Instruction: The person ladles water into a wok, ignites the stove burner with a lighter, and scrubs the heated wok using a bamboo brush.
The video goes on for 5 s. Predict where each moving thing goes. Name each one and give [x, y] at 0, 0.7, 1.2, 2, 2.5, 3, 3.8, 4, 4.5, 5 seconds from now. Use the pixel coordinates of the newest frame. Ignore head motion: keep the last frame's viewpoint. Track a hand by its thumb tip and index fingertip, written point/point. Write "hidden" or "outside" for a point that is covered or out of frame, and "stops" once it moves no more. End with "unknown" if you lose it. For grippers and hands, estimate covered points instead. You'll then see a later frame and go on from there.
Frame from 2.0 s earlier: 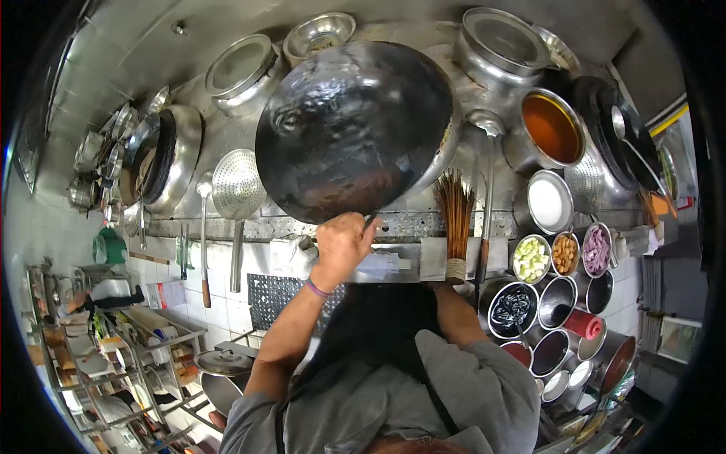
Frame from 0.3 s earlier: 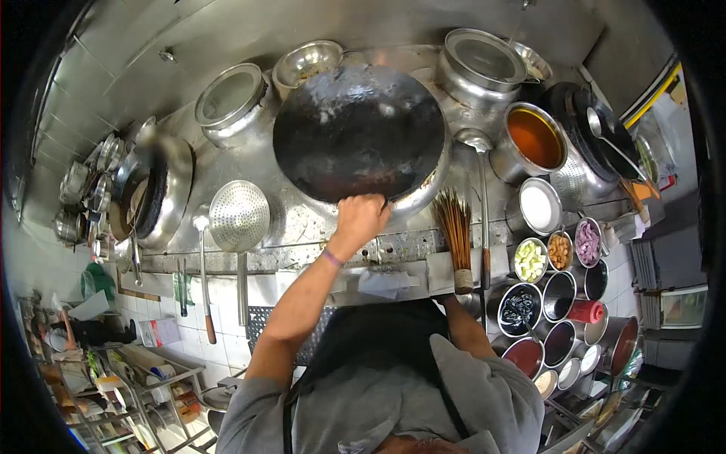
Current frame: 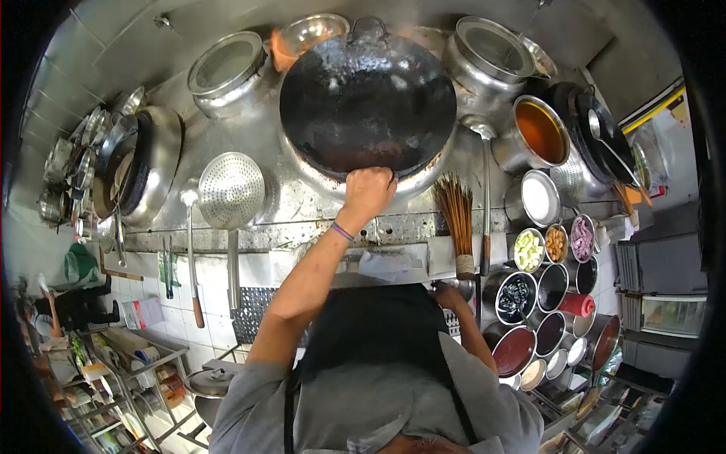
long steel ladle with dark wooden grip: [487, 182] [487, 182] [487, 184] [494, 171] [513, 82] [531, 59] [515, 153] [500, 141] [537, 72] [537, 57]
left hand: [397, 180]/[384, 183] [384, 207]/[375, 199] [345, 263]/[341, 263] [315, 235]/[311, 233] [325, 248]/[320, 247] [302, 249]/[300, 251] [361, 97]/[362, 105] [387, 109]/[391, 109] [339, 97]/[332, 101] [340, 118]/[340, 110]
right hand: [428, 291]/[432, 285] [479, 288]/[484, 277] [481, 273]/[491, 261] [487, 254]/[490, 243] [508, 107]/[507, 111] [548, 58]/[539, 57] [569, 193]/[546, 187] [552, 202]/[532, 190] [544, 99]/[542, 96] [555, 66]/[548, 68]

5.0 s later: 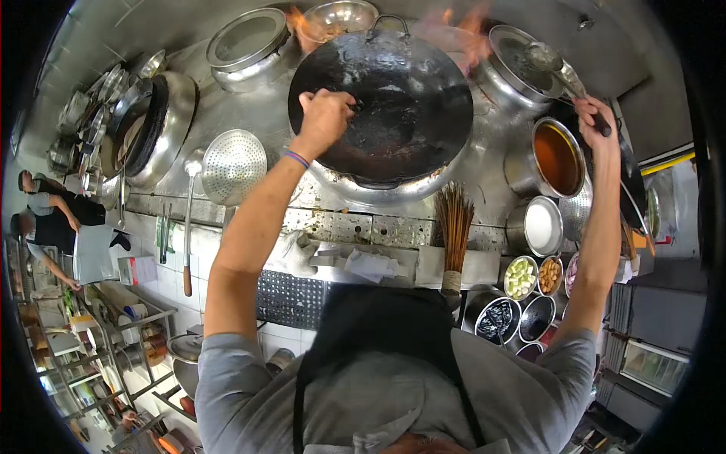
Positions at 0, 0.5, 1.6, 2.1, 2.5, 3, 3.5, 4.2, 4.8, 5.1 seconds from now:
long steel ladle with dark wooden grip: [567, 82] [517, 128] [475, 236] [474, 256] stops
bamboo wok brush: [454, 241] [454, 241] [454, 241] [493, 237] [372, 156] [376, 74] [334, 85] [402, 158] [506, 105] [438, 134]
left hand: [349, 113]/[350, 105] [399, 190]/[395, 185] [397, 191]/[393, 189] [390, 193]/[382, 192] [401, 194]/[383, 196] [401, 193]/[383, 197] [400, 192]/[381, 199] [396, 195]/[385, 194] [389, 198]/[386, 192] [388, 198]/[386, 193]
right hand: [585, 95]/[577, 96] [576, 174]/[547, 167] [466, 278]/[478, 265] [499, 256]/[490, 246] [397, 166]/[405, 152] [371, 105]/[385, 95] [353, 106]/[367, 92] [434, 171]/[435, 157] [525, 145]/[527, 133] [472, 147]/[475, 131]

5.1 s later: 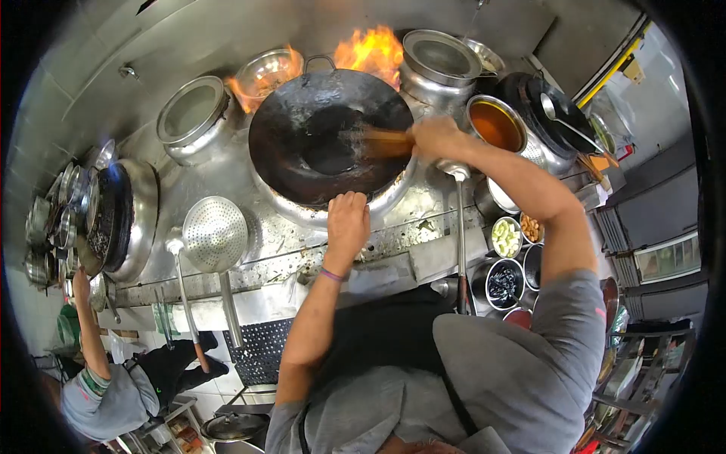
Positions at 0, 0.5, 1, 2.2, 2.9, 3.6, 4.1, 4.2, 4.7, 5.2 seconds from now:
large black wok: [331, 138] [326, 138] [324, 138] [322, 138] [312, 140] [314, 140] [314, 138] [316, 137] [326, 138] [326, 140]
bamboo wok brush: [388, 143] [360, 107] [307, 110] [365, 156] [287, 135] [310, 124] [323, 171] [357, 169] [325, 102] [307, 113]
right hand: [420, 143]/[418, 129] [368, 134]/[372, 117] [318, 134]/[326, 114] [382, 161]/[379, 143] [305, 151]/[305, 131] [319, 142]/[329, 129] [344, 178]/[344, 161] [375, 175]/[376, 158] [337, 126]/[347, 106] [314, 138]/[322, 127]

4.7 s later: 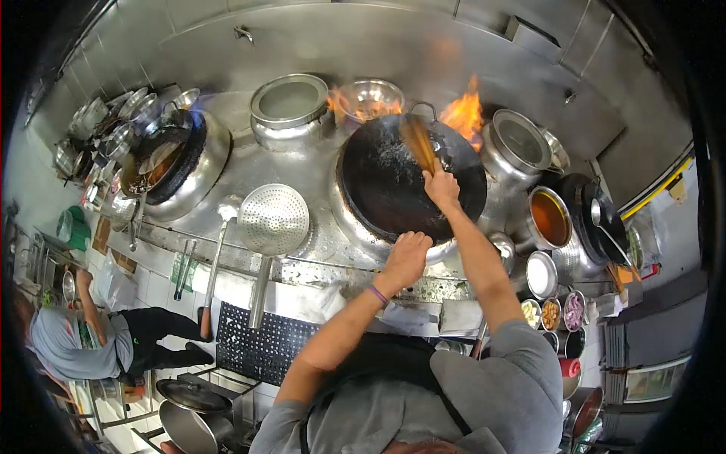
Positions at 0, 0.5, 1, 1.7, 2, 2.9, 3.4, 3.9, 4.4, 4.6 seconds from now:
bamboo wok brush: [421, 148] [403, 151] [387, 170] [406, 191] [390, 199] [494, 231] [522, 255] [431, 304] [380, 276] [367, 252]
perforated steel skimmer: [271, 234] [271, 234] [271, 234] [288, 212] [284, 199] stops
left hand: [421, 256]/[426, 248] [423, 254]/[428, 247] [283, 284]/[277, 274] [284, 282]/[275, 283] [275, 268]/[261, 264] [438, 253]/[427, 253] [455, 254]/[441, 258] [461, 244]/[446, 253] stops
right hand: [425, 173]/[438, 159] [403, 176]/[412, 168] [402, 194]/[408, 182] [421, 205]/[421, 188] [413, 218]/[413, 197] [497, 261]/[504, 248] [523, 291]/[531, 275] [449, 324]/[448, 304] [401, 297]/[398, 279] [394, 290]/[394, 271]

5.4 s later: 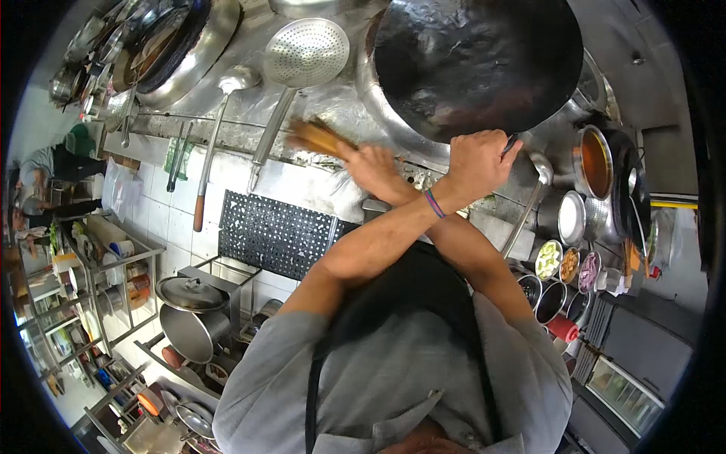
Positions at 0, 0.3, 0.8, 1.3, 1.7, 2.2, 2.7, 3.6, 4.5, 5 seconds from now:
large black wok: [479, 61] [475, 57] [480, 72] [484, 79] [497, 89] [482, 74] [494, 69] [465, 79] [466, 59] [468, 58]
bamboo wok brush: [326, 141] [403, 174] [406, 163] [469, 196] [519, 191] [571, 194] [542, 200] [599, 165] [438, 38] [416, 40]
left hand: [518, 147]/[497, 154] [516, 149]/[494, 156] [514, 152]/[489, 160] [504, 154]/[480, 159] [499, 170]/[476, 172] [478, 147]/[460, 143] [504, 162]/[481, 168] [477, 175]/[454, 177] [476, 143]/[457, 137] [476, 135]/[459, 138]
right hand: [355, 165]/[348, 146] [430, 189]/[422, 171] [426, 192]/[426, 178] [490, 217]/[481, 199] [530, 223]/[532, 201] [564, 233]/[577, 224] [538, 235]/[547, 227] [591, 192]/[580, 180] [447, 71]/[458, 54] [436, 75]/[438, 60]

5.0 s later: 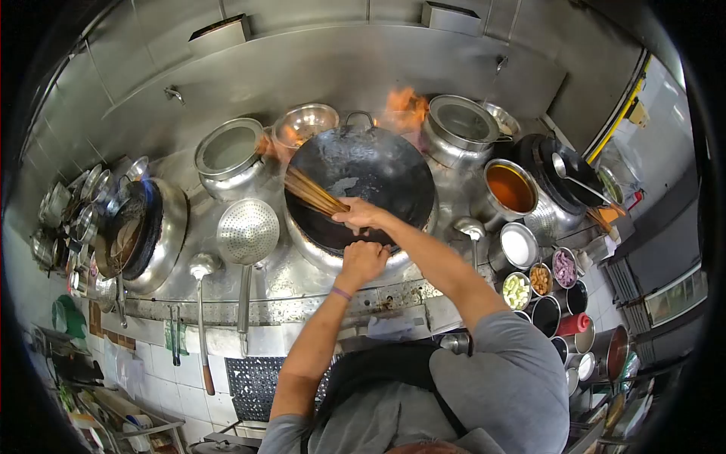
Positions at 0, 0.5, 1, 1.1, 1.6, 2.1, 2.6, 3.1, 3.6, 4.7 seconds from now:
bamboo wok brush: [318, 195] [330, 210] [346, 221] [393, 192] [402, 177] [417, 152] [415, 132] [381, 161] [328, 179] [457, 282]
left hand: [388, 247]/[379, 255] [388, 246]/[379, 254] [387, 246]/[379, 253] [387, 246]/[380, 253] [387, 246]/[380, 253] [387, 245]/[380, 253] [387, 246]/[380, 253] [389, 250]/[380, 257] [386, 251]/[377, 257] [395, 279]/[386, 289]
right hand: [342, 216]/[341, 201] [361, 221]/[359, 207] [376, 230]/[374, 218] [400, 205]/[402, 192] [410, 195]/[412, 184] [426, 187]/[430, 170] [418, 174]/[428, 153] [382, 193]/[394, 174] [353, 196]/[360, 180] [463, 305]/[472, 292]

